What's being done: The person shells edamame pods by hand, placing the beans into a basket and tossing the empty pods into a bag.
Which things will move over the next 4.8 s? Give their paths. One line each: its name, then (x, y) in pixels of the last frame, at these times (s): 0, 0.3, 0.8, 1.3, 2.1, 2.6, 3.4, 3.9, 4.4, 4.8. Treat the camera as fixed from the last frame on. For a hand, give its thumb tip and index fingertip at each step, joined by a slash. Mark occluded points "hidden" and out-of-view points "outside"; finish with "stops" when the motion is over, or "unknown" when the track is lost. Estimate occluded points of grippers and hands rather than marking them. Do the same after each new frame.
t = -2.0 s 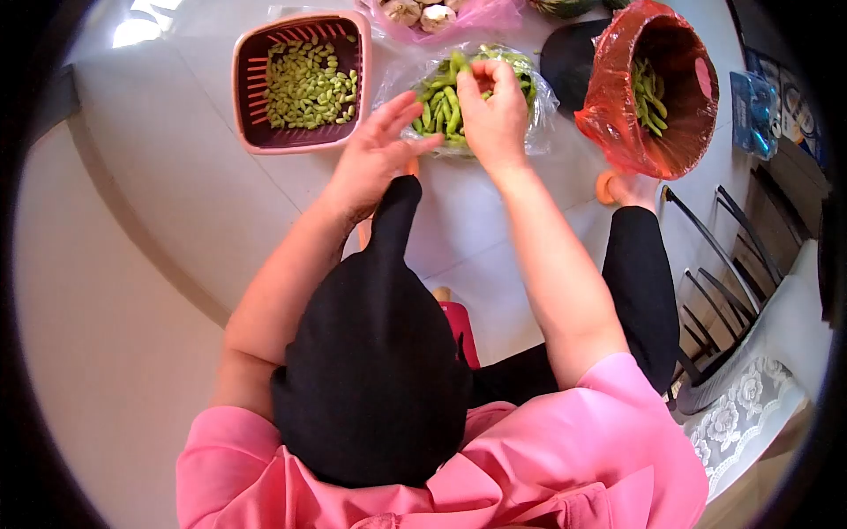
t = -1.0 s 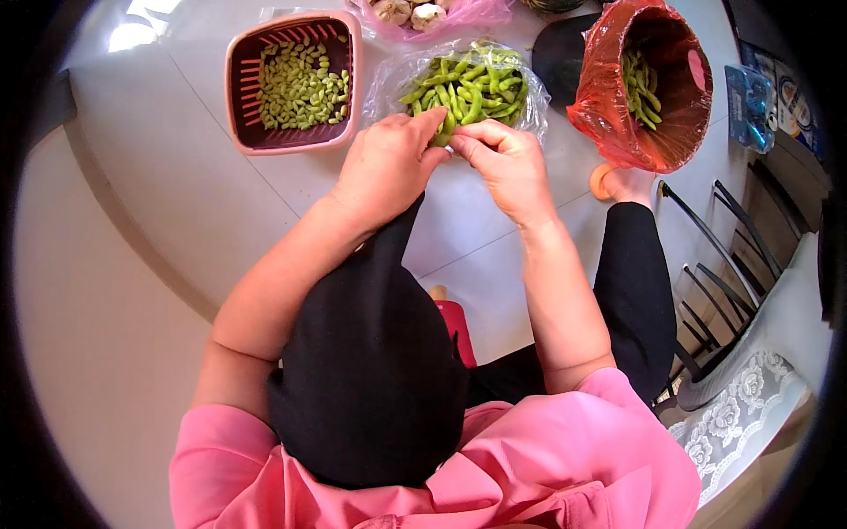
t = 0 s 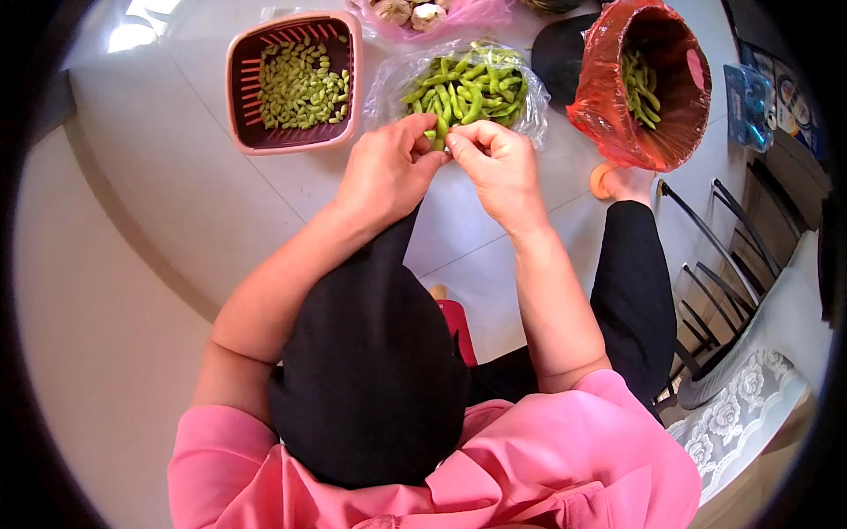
green edamame pod: (441, 134) (437, 137) (440, 139) (444, 137) (447, 151) (441, 154) (431, 142) (452, 143) (444, 154) (658, 117)
left hand: (441, 158)/(431, 126) (436, 163)/(428, 134) (440, 163)/(429, 144) (433, 160)/(437, 132) (447, 155)/(456, 132) (426, 151)/(453, 136) (418, 126)/(440, 131) (437, 147)/(448, 144) (434, 160)/(446, 166) (345, 102)/(364, 101)
right hand: (453, 135)/(451, 142) (451, 142)/(448, 146) (443, 152)/(445, 155) (445, 150)/(453, 149) (453, 130)/(448, 147) (453, 146)/(445, 150) (434, 140)/(435, 146) (460, 140)/(459, 153) (442, 156)/(447, 165) (657, 136)/(668, 116)

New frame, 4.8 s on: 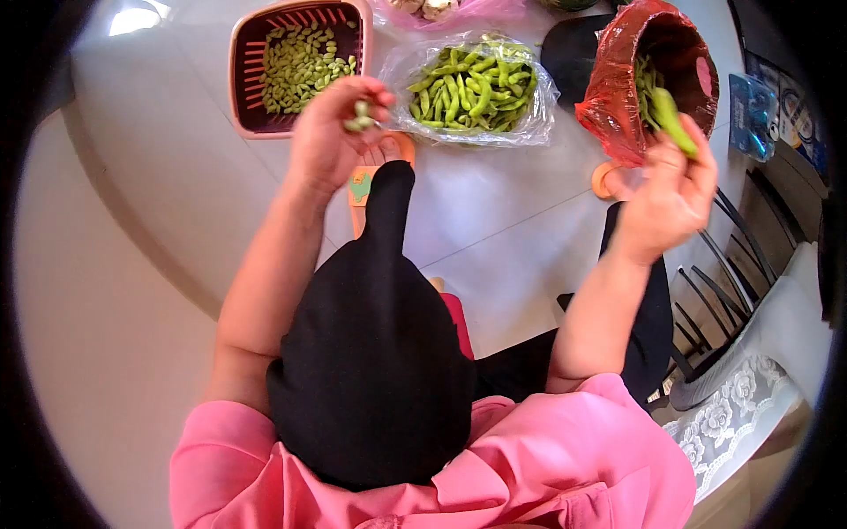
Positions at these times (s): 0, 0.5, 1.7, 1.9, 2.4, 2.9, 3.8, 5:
green edamame pod: hidden hidden (437, 122) (451, 125) (472, 122) (472, 134) (463, 143) (660, 135)
left hand: (355, 87)/(375, 86) (346, 73)/(367, 69) (433, 145)/(426, 119) (447, 144)/(438, 121) (454, 135)/(453, 113) (466, 135)/(472, 133) (462, 135)/(465, 142) (316, 85)/(341, 62)
right hand: (671, 140)/(682, 121) (486, 114)/(480, 88) (446, 133)/(441, 138) (459, 135)/(454, 140) (469, 136)/(473, 138) (483, 135)/(482, 139) (470, 142)/(471, 150) (664, 142)/(679, 129)

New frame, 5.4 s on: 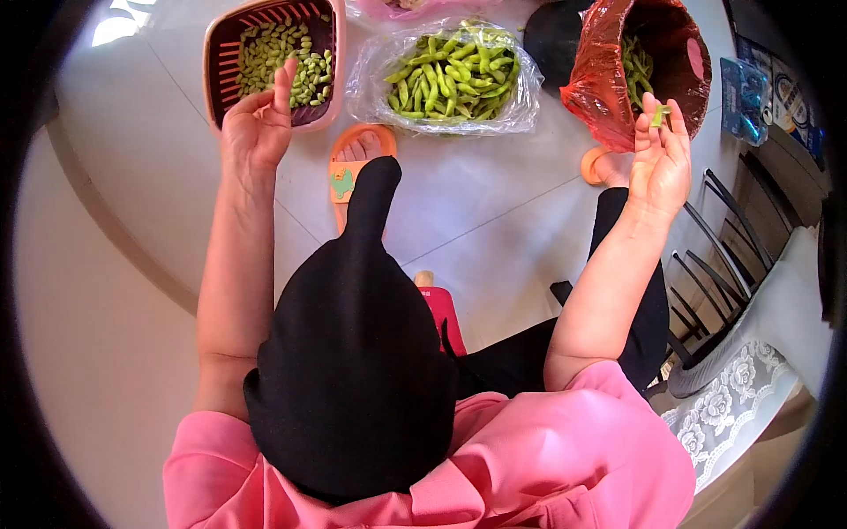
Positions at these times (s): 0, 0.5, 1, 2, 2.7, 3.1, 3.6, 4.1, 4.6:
green edamame pod: hidden hidden hidden (438, 107) (430, 113) (435, 116) (433, 122) stops
left hand: (264, 90)/(271, 63) (434, 99)/(418, 95) (425, 102)/(410, 97) (438, 126)/(436, 119) (425, 135)/(418, 117) (428, 129)/(427, 125) (432, 119)/(430, 121) (411, 109)/(423, 105) (426, 121)/(432, 139)
right hand: (665, 123)/(669, 103) (685, 100)/(681, 88) (481, 115)/(469, 105) (452, 102)/(445, 105) (430, 129)/(435, 131) (441, 123)/(444, 129) (435, 132)/(453, 130) (437, 133)/(433, 147) (431, 138)/(432, 158)

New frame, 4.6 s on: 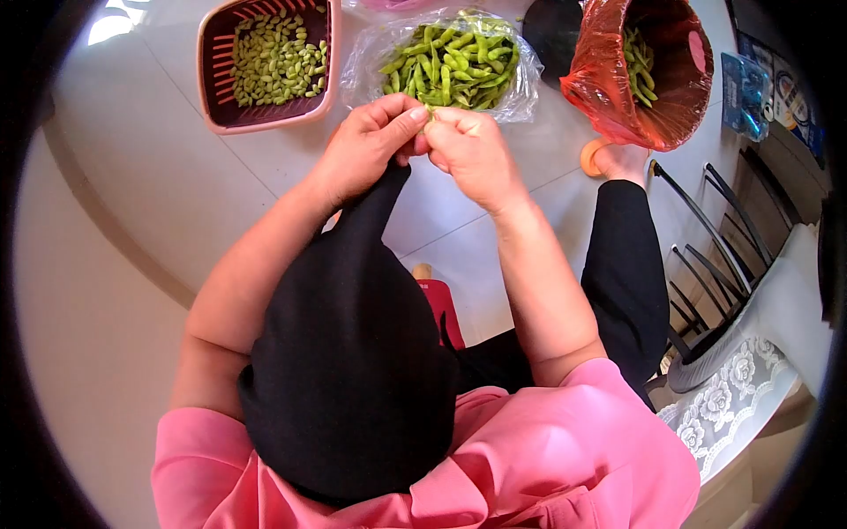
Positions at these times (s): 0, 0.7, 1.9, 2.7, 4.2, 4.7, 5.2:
green edamame pod: (427, 112) (669, 88) hidden hidden hidden hidden hidden
green edamame pod: hidden hidden (420, 99) (417, 106) (424, 118) (434, 116) (429, 123)
left hand: (423, 110)/(429, 129) (340, 68)/(360, 68) (414, 119)/(411, 93) (411, 125)/(408, 112) (414, 124)/(430, 111) (414, 118)/(439, 115) (414, 125)/(419, 115)
right hand: (428, 128)/(429, 148) (632, 95)/(623, 71) (427, 98)/(424, 95) (420, 117)/(421, 121) (425, 133)/(426, 139) (425, 134)/(433, 140) (435, 131)/(436, 139)

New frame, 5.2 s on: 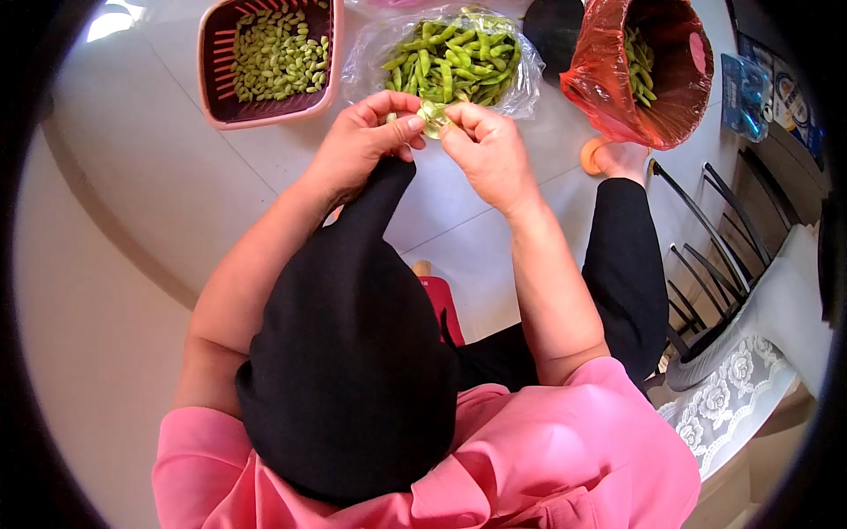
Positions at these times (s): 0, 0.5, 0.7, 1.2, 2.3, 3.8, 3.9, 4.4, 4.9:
green edamame pod: (433, 119) (443, 121) (442, 126) (697, 84) hidden hidden hidden hidden hidden
green edamame pod: hidden hidden hidden hidden (408, 92) (413, 109) (416, 110) (412, 121) (393, 128)
left hand: (417, 120)/(422, 110) (422, 118)/(429, 117) (422, 123)/(426, 124) (273, 62)/(295, 45) (408, 115)/(398, 88) (409, 126)/(409, 118) (411, 123)/(414, 120) (403, 124)/(410, 125) (389, 118)/(410, 116)
right hand: (438, 126)/(439, 134) (432, 128)/(432, 138) (433, 133)/(434, 141) (691, 95)/(707, 74) (414, 102)/(413, 104) (416, 122)/(417, 124) (420, 123)/(421, 125) (422, 132)/(433, 132) (404, 137)/(407, 134)

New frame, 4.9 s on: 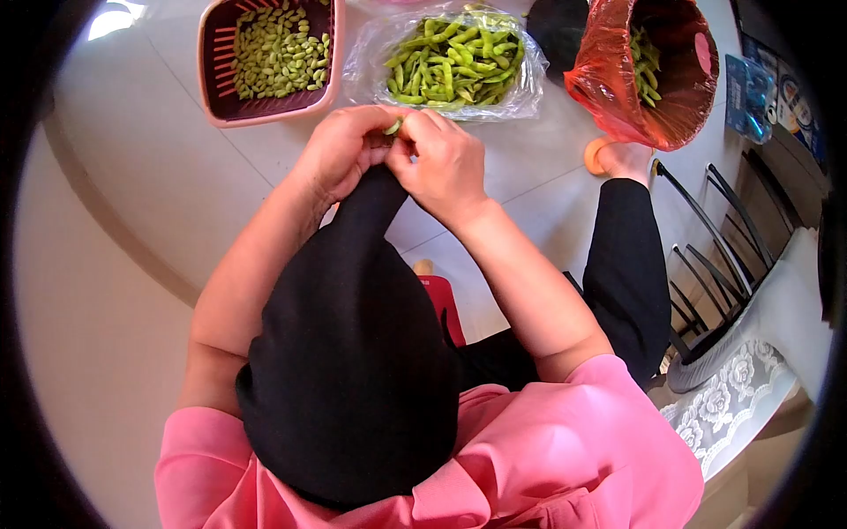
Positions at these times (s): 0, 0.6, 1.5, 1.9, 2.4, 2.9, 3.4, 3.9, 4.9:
green edamame pod: (394, 127) (570, 78) hidden hidden hidden hidden hidden hidden hidden
green edamame pod: hidden hidden (446, 65) (442, 107) (421, 93) (416, 102) (421, 105) (422, 111) (417, 113)
left hand: (390, 117)/(412, 115) (384, 99)/(406, 96) (403, 102)/(416, 80) (420, 126)/(427, 100) (423, 117)/(411, 97) (415, 124)/(406, 100) (413, 128)/(415, 111) (419, 118)/(421, 102) (405, 115)/(422, 117)
right hand: (405, 136)/(408, 133) (568, 91)/(570, 98) (476, 62)/(485, 68) (462, 91)/(444, 116) (431, 101)/(430, 103) (423, 113)/(421, 117) (421, 119)/(430, 123) (437, 111)/(431, 119) (420, 127)/(429, 126)

